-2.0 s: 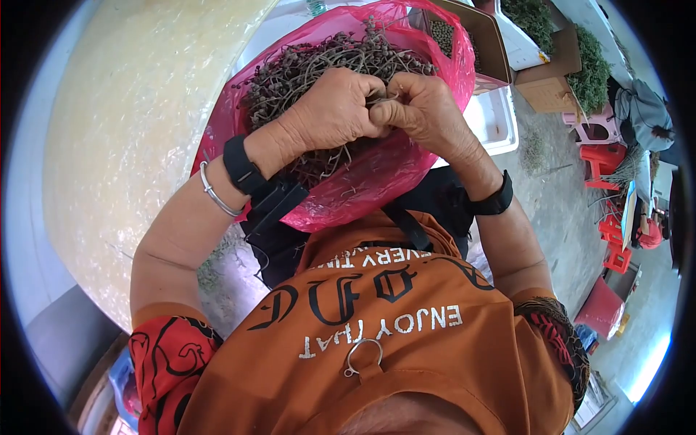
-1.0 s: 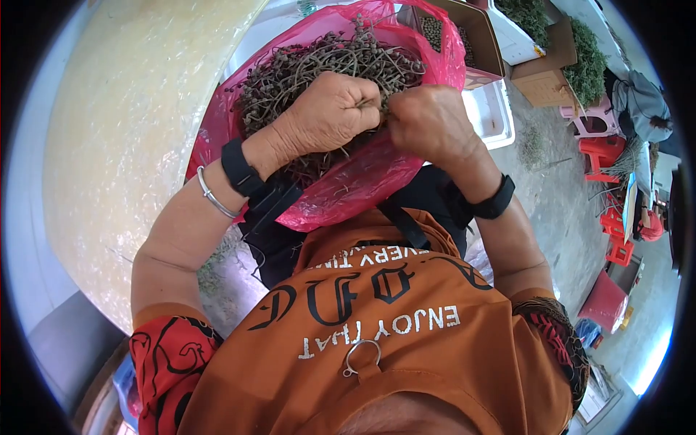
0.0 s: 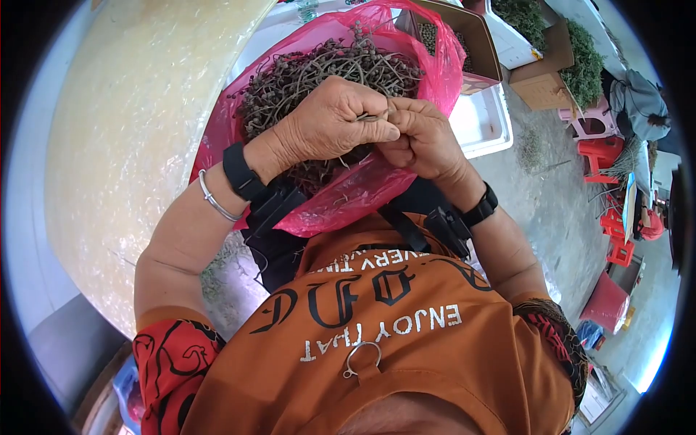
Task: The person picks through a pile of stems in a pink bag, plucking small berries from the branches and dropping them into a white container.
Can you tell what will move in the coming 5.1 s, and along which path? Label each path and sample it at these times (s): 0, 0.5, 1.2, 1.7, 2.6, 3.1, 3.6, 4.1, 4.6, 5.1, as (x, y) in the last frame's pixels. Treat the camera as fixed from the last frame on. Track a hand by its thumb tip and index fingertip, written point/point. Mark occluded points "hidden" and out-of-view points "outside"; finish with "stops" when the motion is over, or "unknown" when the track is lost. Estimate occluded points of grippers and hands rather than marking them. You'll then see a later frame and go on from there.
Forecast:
bunch of dried berry stems: (373, 116) (339, 104) (288, 70) (275, 51) (342, 73) (358, 101) (323, 84) (321, 81) (322, 83) (348, 90)
left hand: (394, 134)/(367, 129) (366, 94)/(350, 101) outside outside (360, 61)/(364, 51) (380, 109)/(376, 99) (336, 49)/(343, 60) (333, 42)/(342, 55) (324, 37)/(338, 55) (375, 91)/(381, 85)
right hand: (387, 117)/(385, 130) (449, 84)/(443, 70) (403, 129)/(397, 93) (411, 94)/(403, 66) (371, 93)/(371, 93) (389, 118)/(381, 118) (410, 114)/(409, 108) (380, 135)/(382, 130) (372, 100)/(380, 98) (366, 97)/(377, 91)

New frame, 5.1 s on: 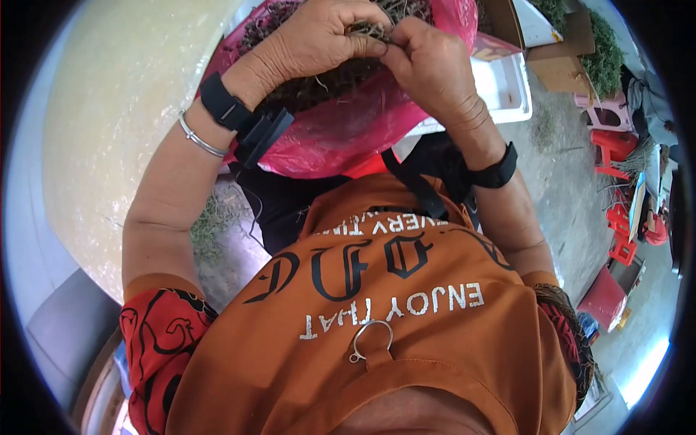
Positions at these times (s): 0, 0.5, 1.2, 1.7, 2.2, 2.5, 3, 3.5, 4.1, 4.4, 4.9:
bunch of dried berry stems: (370, 35) (379, 65) (354, 28) (350, 25) (357, 30) (375, 29) (350, 20) (333, 18) (341, 36) (372, 44) (372, 36)
left hand: (402, 35)/(409, 29) (380, 57)/(388, 50) (358, 35)/(364, 28) (360, 40)/(359, 27) (366, 43)/(359, 30) (384, 43)/(374, 31) (367, 17)/(349, 22) outside/(354, 6) (368, 11)/(361, 17) (374, 52)/(379, 38) (374, 49)/(376, 38)
right hand: (388, 45)/(400, 40) (403, 67)/(406, 62) (485, 15)/(486, 23) outside (402, 28)/(395, 22) (403, 29)/(405, 30) (439, 74)/(456, 105) (409, 29)/(408, 25) (409, 40)/(406, 40) (407, 33)/(410, 36) (427, 37)/(423, 54)

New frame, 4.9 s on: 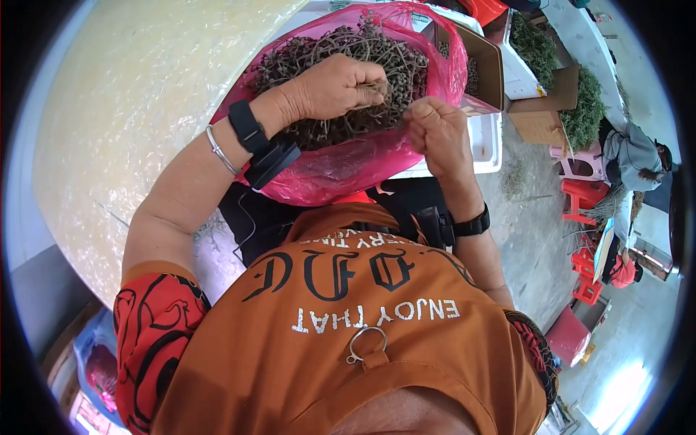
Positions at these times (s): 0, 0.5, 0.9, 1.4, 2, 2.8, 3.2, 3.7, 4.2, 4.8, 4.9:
bunch of dried berry stems: (371, 91) (355, 82) (363, 84) (369, 83) (363, 95) (359, 84) (347, 78) (375, 112) (363, 81) (336, 69) (339, 72)
left hand: (370, 103)/(373, 94) (369, 82)/(368, 77) (386, 82)/(382, 85) (385, 88)/(386, 88) (384, 92)/(375, 100) (381, 57)/(372, 77) (378, 50)/(363, 74) (384, 120)/(380, 112) (379, 78)/(368, 83) (367, 30)/(357, 51) (371, 34)/(361, 55)
right hand: (416, 100)/(410, 114) (458, 121)/(451, 134) (407, 97)/(411, 97) (389, 90)/(391, 82) (381, 97)/(383, 99) (388, 73)/(389, 71) (425, 107)/(425, 107) (404, 98)/(412, 95) (417, 99)/(415, 113) (387, 90)/(389, 84) (379, 87)/(386, 78)

